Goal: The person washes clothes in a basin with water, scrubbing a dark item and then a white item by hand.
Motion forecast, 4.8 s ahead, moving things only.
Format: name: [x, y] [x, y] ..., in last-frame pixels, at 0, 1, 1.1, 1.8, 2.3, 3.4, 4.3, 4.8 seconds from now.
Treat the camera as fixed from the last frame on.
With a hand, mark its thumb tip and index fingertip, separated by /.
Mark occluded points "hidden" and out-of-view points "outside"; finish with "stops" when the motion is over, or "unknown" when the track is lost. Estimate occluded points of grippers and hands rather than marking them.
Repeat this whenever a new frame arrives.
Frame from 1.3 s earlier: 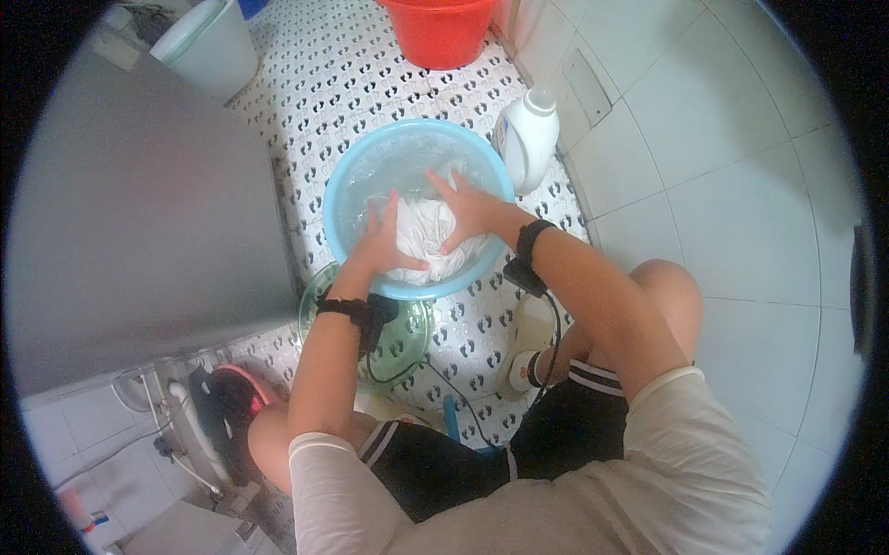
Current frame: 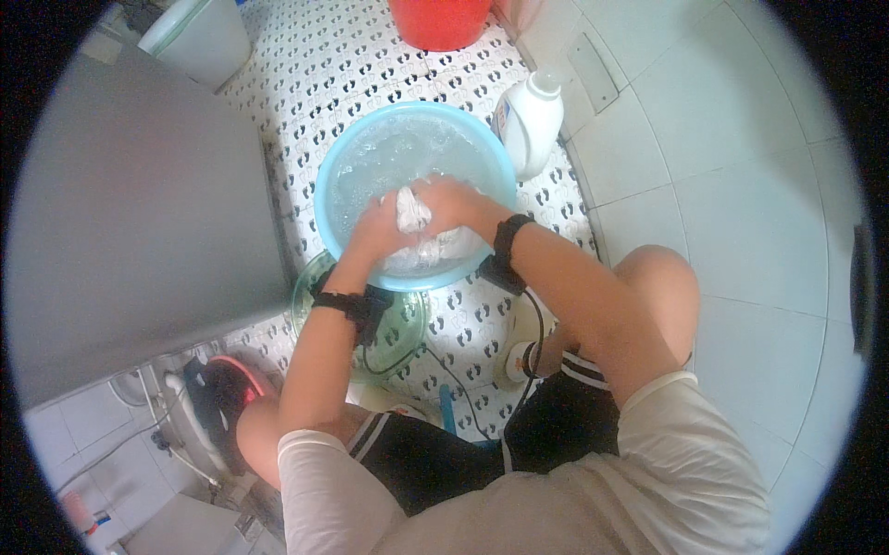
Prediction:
white garment: [418, 225] [424, 207] [422, 206] [428, 212] [420, 220] [414, 223] [422, 219] [421, 216]
left hand: [407, 232]/[394, 198] [390, 226]/[386, 195] [391, 228]/[388, 197] [419, 247]/[392, 173] [415, 247]/[402, 178] [404, 234]/[390, 194] [397, 246]/[392, 208] [416, 255]/[389, 174]
right hand: [426, 226]/[421, 194] [442, 219]/[439, 188] [445, 222]/[442, 190] [450, 233]/[435, 156] [436, 246]/[416, 183] [428, 222]/[415, 186] [442, 239]/[443, 202] [449, 246]/[419, 165]

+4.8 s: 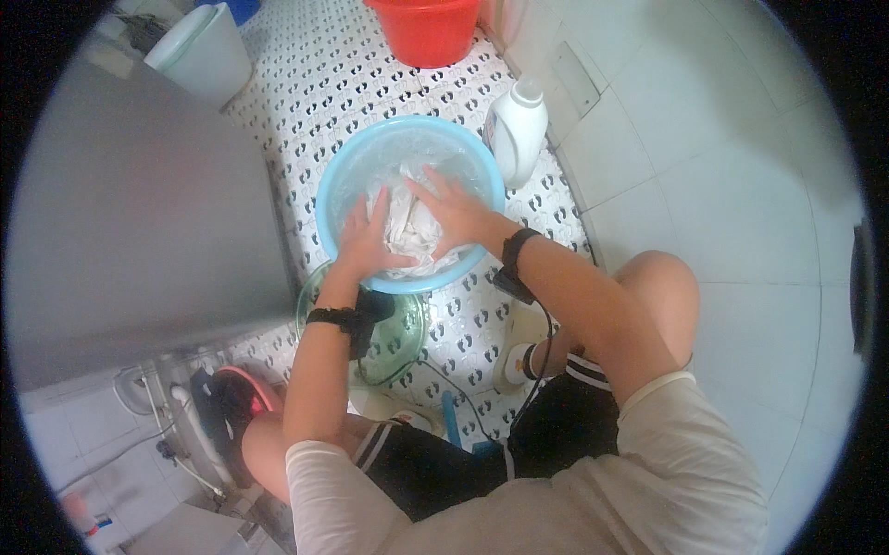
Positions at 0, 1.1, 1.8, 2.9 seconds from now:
left hand: [409, 264]/[381, 189] [391, 234]/[387, 225] [393, 240]/[381, 202] [402, 256]/[384, 204]
right hand: [440, 255]/[408, 178] [406, 231]/[405, 221] [417, 227]/[400, 196] [432, 238]/[423, 182]

